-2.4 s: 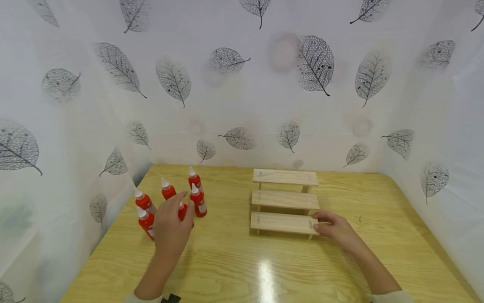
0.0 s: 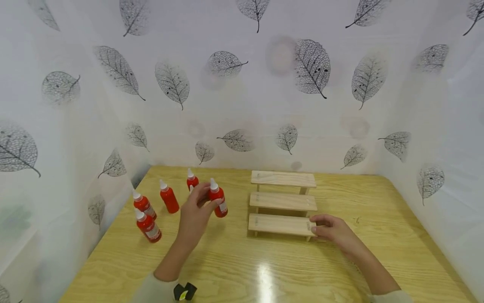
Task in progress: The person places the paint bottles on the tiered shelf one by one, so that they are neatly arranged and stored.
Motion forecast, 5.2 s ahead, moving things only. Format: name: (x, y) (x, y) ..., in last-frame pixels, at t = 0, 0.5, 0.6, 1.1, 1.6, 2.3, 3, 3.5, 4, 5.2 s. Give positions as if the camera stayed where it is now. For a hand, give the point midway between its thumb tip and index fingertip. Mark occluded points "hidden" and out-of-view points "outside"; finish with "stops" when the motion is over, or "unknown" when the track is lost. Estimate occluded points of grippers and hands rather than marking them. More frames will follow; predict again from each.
red paint bottle: (218, 199) (241, 182) (246, 178) (265, 166) (288, 164) (293, 166) stops
left hand: (217, 192) (241, 172) (245, 168) (267, 155) (290, 153) (296, 153) (264, 171) (223, 186) (195, 196) (198, 197)

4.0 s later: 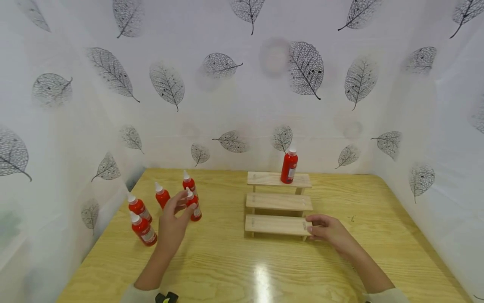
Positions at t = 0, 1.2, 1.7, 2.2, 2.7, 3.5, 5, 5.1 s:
red paint bottle: (194, 206) (196, 205) (214, 197) (239, 182) (261, 166) (270, 166) stops
left hand: (191, 198) (194, 198) (213, 188) (238, 171) (261, 155) (271, 155) (199, 179) (193, 179)

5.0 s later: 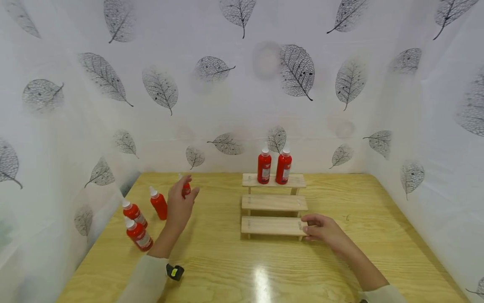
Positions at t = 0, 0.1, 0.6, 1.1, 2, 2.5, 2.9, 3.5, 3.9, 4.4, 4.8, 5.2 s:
red paint bottle: (185, 188) (185, 188) (185, 191) (185, 192) (201, 192) (223, 189) (250, 190) (278, 189) (285, 188) stops
left hand: (194, 181) (188, 182) (183, 184) (183, 184) (197, 181) (221, 180) (250, 181) (281, 180) (288, 181) (280, 176) (260, 180) (228, 186)

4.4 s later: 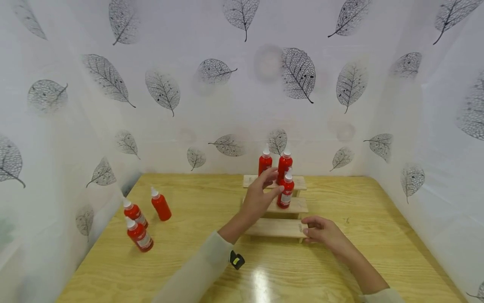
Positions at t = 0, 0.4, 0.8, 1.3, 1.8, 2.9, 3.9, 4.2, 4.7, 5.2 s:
red paint bottle: (139, 236) (139, 236) (139, 236) (139, 236) (139, 236) (139, 236) (188, 208) (211, 203) (243, 195) (259, 190)
left hand: (281, 178) (261, 181) (229, 187) (186, 202) (140, 222) (132, 227) (185, 198) (209, 193) (243, 186) (261, 181)

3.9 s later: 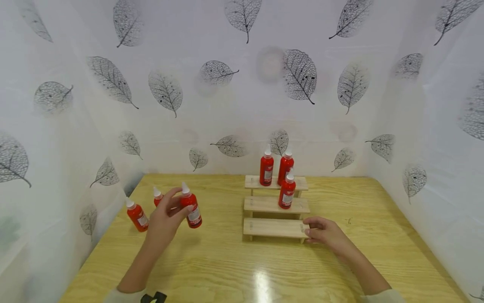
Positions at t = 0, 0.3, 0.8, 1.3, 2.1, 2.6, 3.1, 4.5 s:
red paint bottle: (191, 207) (213, 202) (244, 195) (261, 190) (266, 189) stops
left hand: (187, 198) (211, 193) (245, 186) (263, 181) (266, 180) (249, 186) (206, 197) (129, 208)

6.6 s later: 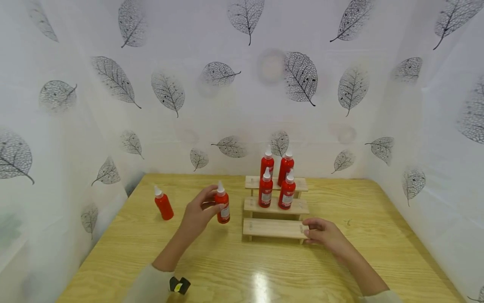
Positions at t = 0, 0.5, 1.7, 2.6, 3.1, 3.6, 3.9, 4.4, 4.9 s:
red paint bottle: (222, 205) (258, 211) (289, 215) stops
left hand: (221, 196) (260, 202) (292, 209) (246, 199) (182, 194) (153, 196) (157, 194) stops

